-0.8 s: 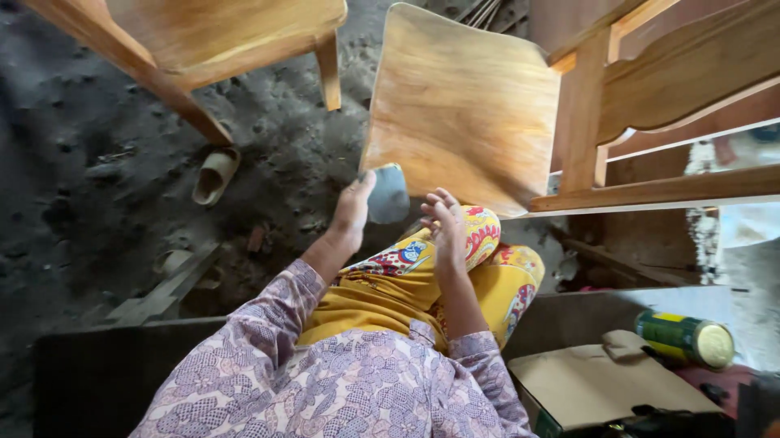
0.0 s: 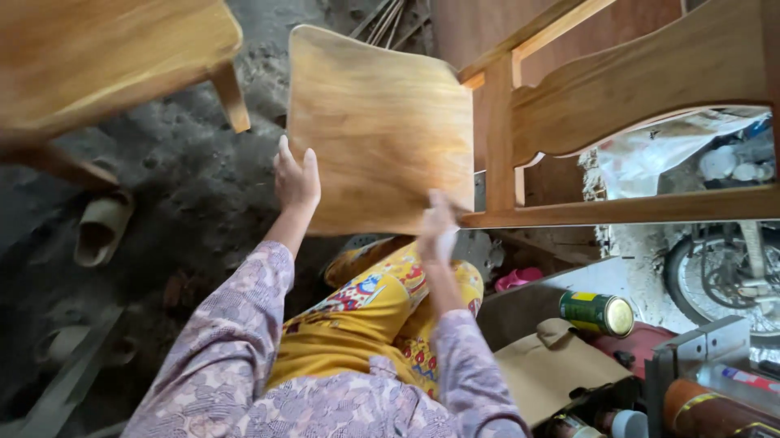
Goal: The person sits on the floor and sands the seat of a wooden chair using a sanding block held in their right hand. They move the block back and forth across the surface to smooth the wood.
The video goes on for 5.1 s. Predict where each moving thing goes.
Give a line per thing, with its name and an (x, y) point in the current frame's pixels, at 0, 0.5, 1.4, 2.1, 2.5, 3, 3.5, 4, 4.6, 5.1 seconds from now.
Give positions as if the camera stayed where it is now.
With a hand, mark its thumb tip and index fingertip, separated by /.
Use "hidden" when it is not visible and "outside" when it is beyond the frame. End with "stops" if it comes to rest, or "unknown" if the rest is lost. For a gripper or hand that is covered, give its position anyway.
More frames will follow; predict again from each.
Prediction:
grey-blue sanding block: (403, 201) (444, 178) (450, 161) (442, 179) (385, 171) (449, 192) (406, 180) (349, 210) (352, 200) (432, 175)
left hand: (309, 153)/(281, 136) (307, 139)/(287, 136) stops
right hand: (430, 207)/(431, 192) (429, 185)/(440, 160) (429, 166)/(436, 145) (429, 180)/(443, 158) (385, 174)/(393, 165) (442, 193)/(447, 179) (401, 192)/(397, 174) (348, 230)/(340, 205) (345, 218)/(335, 197) (431, 173)/(432, 176)

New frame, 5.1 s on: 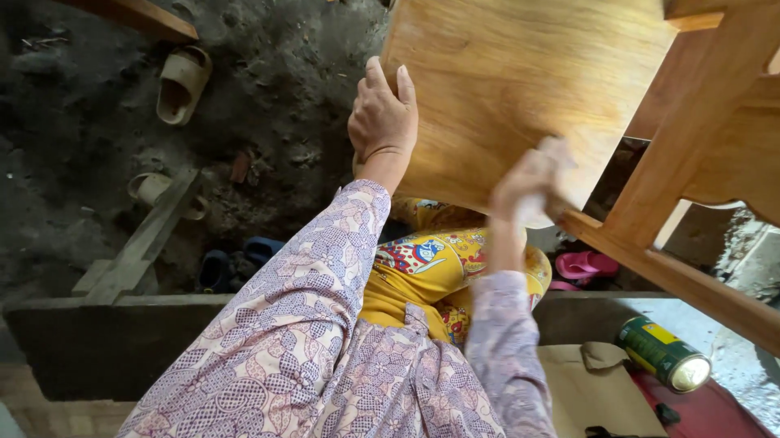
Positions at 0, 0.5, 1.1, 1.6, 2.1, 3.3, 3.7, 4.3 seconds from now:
grey-blue sanding block: (547, 158) (575, 144) (524, 119) (486, 100) (565, 131) (569, 138) (533, 116) (472, 86)
right hand: (547, 154)/(546, 161) (571, 148)/(579, 127) (547, 139)/(541, 112) (476, 119)/(492, 91) (549, 137)/(573, 115) (565, 127)/(585, 129) (538, 125)/(545, 102) (445, 99)/(462, 65)

